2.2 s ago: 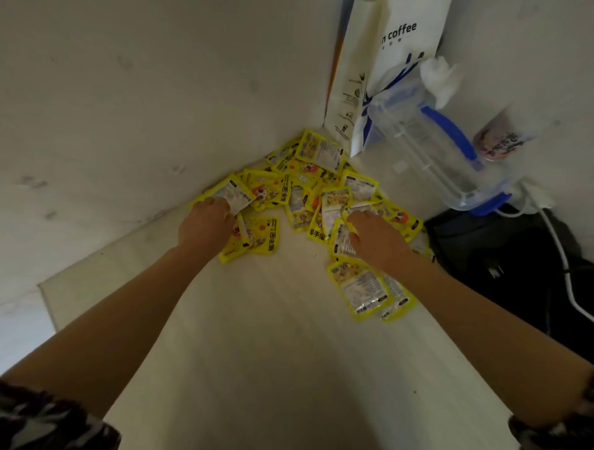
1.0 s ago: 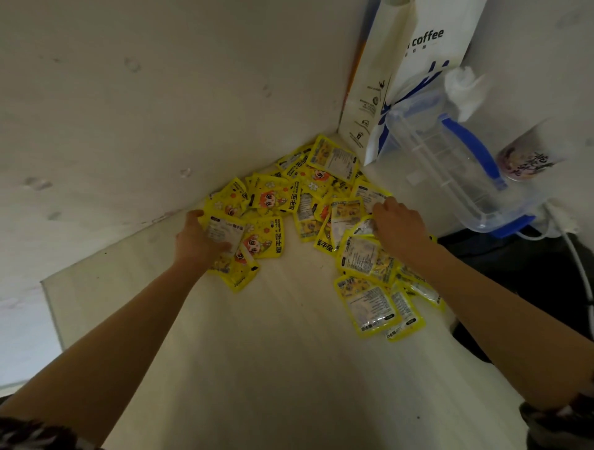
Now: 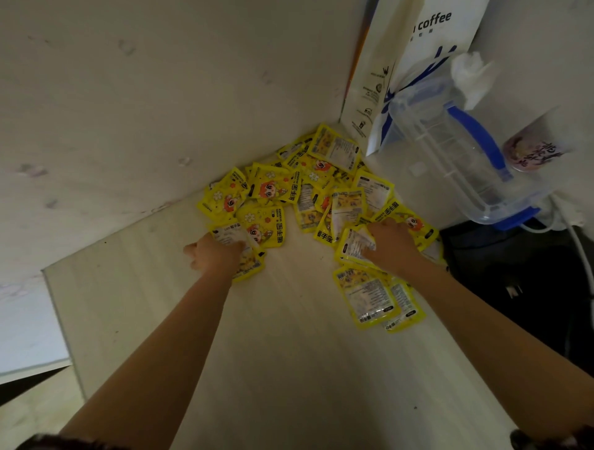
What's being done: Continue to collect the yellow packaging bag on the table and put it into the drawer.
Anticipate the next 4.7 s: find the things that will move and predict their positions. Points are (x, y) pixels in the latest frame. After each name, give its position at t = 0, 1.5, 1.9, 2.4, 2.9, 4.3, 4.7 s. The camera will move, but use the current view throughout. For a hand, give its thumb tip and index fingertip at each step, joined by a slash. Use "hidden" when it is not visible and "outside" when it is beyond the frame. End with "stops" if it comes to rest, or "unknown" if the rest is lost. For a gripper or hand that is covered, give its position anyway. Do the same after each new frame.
bunch of yellow packets: (237, 247) (225, 192) (228, 192) (219, 210) (219, 224) outside outside
bunch of yellow packets: (358, 246) (352, 213) (350, 211) (344, 209) (337, 214) outside outside
left hand: (244, 239)/(220, 242) (234, 197)/(223, 183) (235, 197)/(222, 183) (229, 209)/(219, 202) (233, 223)/(225, 214) outside outside
right hand: (361, 250)/(370, 233) (353, 209)/(356, 215) (350, 205)/(355, 208) (344, 207)/(357, 213) (336, 207)/(341, 206) outside outside

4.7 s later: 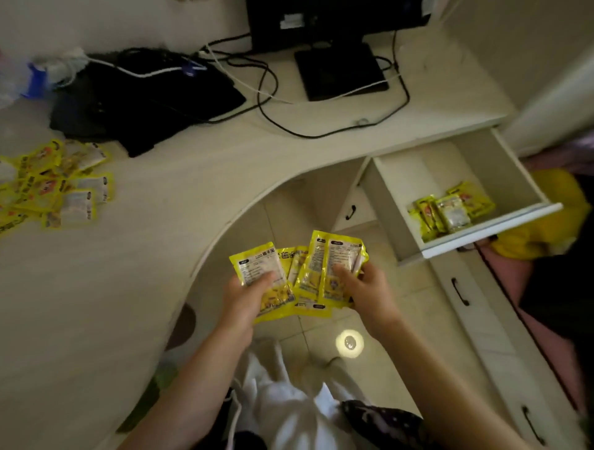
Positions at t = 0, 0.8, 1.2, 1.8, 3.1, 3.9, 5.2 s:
bunch of yellow packets: (264, 277) (441, 237) (443, 193) (465, 187) (427, 184) (446, 182) hidden
bunch of yellow packets: (330, 270) (494, 251) (497, 205) (500, 180) (436, 188) (436, 188) hidden
left hand: (275, 273)/(271, 268) (445, 234)/(438, 231) (448, 192)/(437, 191) (461, 188)/(452, 191) (426, 202)/(411, 196) (440, 239)/(425, 233) (196, 321)/(189, 316)
right hand: (336, 267)/(332, 262) (506, 248)/(501, 244) (506, 200)/(503, 196) (507, 176)/(507, 174) (481, 183)/(472, 189) (467, 208)/(451, 206) (221, 261)/(206, 258)

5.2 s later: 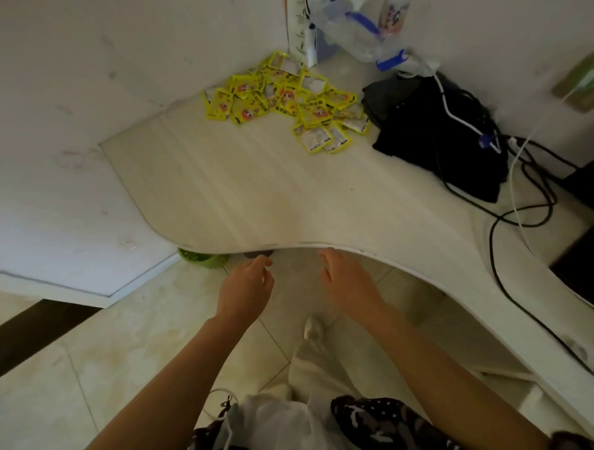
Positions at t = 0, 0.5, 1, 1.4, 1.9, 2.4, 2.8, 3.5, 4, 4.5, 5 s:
bunch of yellow packets: (219, 104) (219, 104) (219, 104) (219, 104) (222, 100) (218, 105) (219, 96) (246, 110) (247, 110) (247, 103) (250, 66)
bunch of yellow packets: (314, 112) (314, 112) (314, 112) (314, 112) (311, 108) (304, 111) (309, 107) (313, 132) (310, 133) (308, 128) (329, 88)
left hand: (267, 269)/(269, 261) (264, 190)/(265, 186) (221, 133)/(224, 132) (208, 111)/(211, 112) (225, 105)/(212, 99) (224, 111)/(208, 97) (227, 104)/(218, 99) (248, 117)/(237, 104) (249, 118)/(240, 108) (248, 109)/(238, 97) (247, 75)/(243, 66)
right hand: (323, 265)/(320, 250) (314, 176)/(311, 168) (306, 134)/(308, 132) (311, 119)/(314, 117) (308, 112)/(324, 105) (306, 114)/(313, 98) (304, 109)/(315, 92) (316, 137)/(326, 124) (310, 138)/(324, 122) (303, 130)/(310, 128) (324, 88)/(337, 86)

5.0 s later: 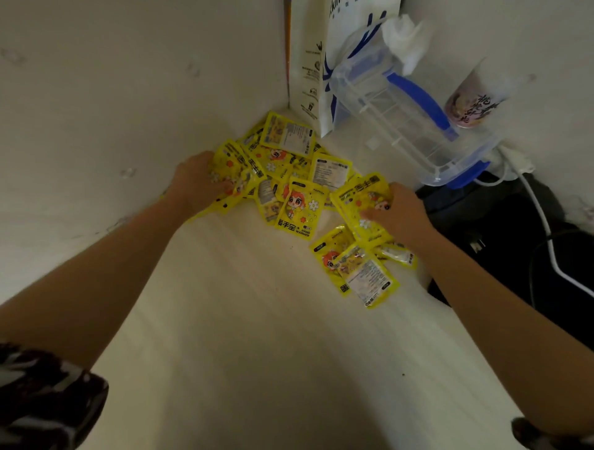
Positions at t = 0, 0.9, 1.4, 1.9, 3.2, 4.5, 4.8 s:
bunch of yellow packets: (235, 171) (242, 175) (229, 181) (230, 232) (244, 440) outside outside
bunch of yellow packets: (365, 207) (341, 216) (347, 215) (351, 228) outside outside outside
left hand: (232, 188)/(224, 170) (237, 188)/(228, 160) (227, 192)/(217, 176) (235, 240)/(230, 226) outside/(247, 443) outside outside
right hand: (359, 212)/(376, 200) (339, 220)/(353, 204) (345, 214)/(361, 207) (340, 234)/(362, 229) outside outside outside

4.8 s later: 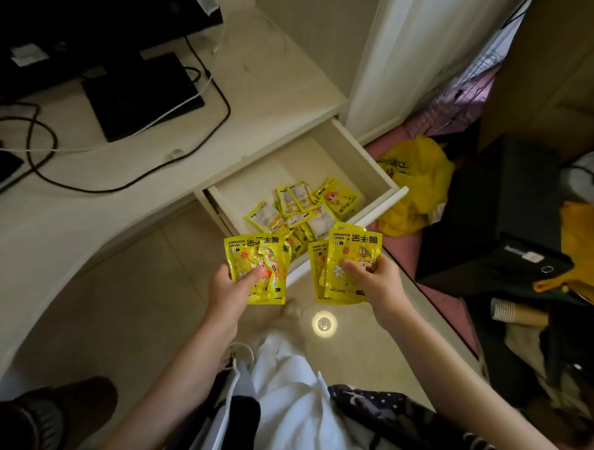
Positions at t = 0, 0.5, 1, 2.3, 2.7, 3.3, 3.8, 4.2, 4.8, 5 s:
bunch of yellow packets: (258, 269) (275, 218) (286, 206) (277, 200) (275, 202) (275, 202) (275, 202) (275, 202) hidden hidden
bunch of yellow packets: (346, 264) (355, 192) (351, 169) (311, 176) (311, 176) (311, 176) (311, 176) (311, 176) hidden hidden
left hand: (264, 269)/(254, 264) (284, 205)/(273, 207) (297, 190)/(288, 197) (269, 200)/(257, 202) (279, 203)/(273, 199) (294, 254)/(285, 250) (237, 375)/(227, 368) outside outside outside
right hand: (342, 261)/(347, 254) (352, 181)/(356, 179) (350, 160)/(351, 156) (332, 171)/(331, 170) (345, 166)/(338, 164) (319, 207)/(307, 204) (253, 306)/(243, 303) (156, 417)/(148, 408) outside outside

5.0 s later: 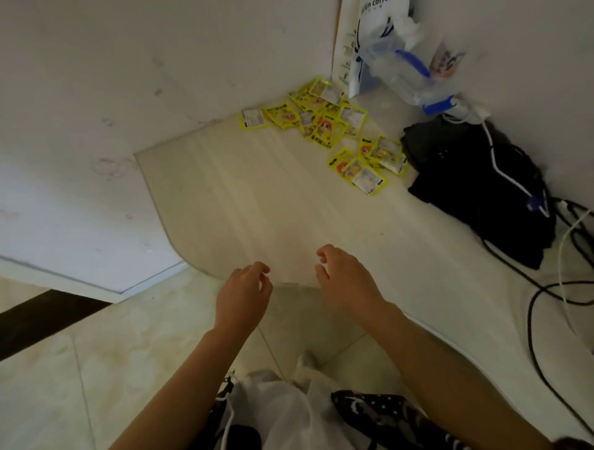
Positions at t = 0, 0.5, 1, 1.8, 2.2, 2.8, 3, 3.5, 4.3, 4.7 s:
bunch of yellow packets: (253, 118) (253, 118) (253, 118) (265, 119) (259, 144) (266, 142) (271, 126) (275, 113) (284, 115) (280, 124)
bunch of yellow packets: (363, 175) (363, 175) (363, 175) (355, 170) (354, 180) (354, 194) (352, 193) (388, 147) (377, 147) (375, 150)
left hand: (266, 274)/(268, 267) (251, 192)/(255, 190) (251, 152)/(256, 152) (260, 118)/(255, 117) (258, 148)/(251, 135) (269, 139)/(261, 134) (277, 124)/(270, 125) (282, 109)/(267, 115) (280, 115)/(272, 106) (280, 124)/(271, 117)
right hand: (318, 259)/(318, 248) (302, 182)/(304, 178) (323, 157)/(326, 154) (356, 171)/(367, 164) (351, 177)/(366, 170) (351, 183)/(368, 182) (354, 177)/(359, 182) (384, 142)/(389, 145) (377, 146)/(391, 140) (376, 149)/(387, 139)

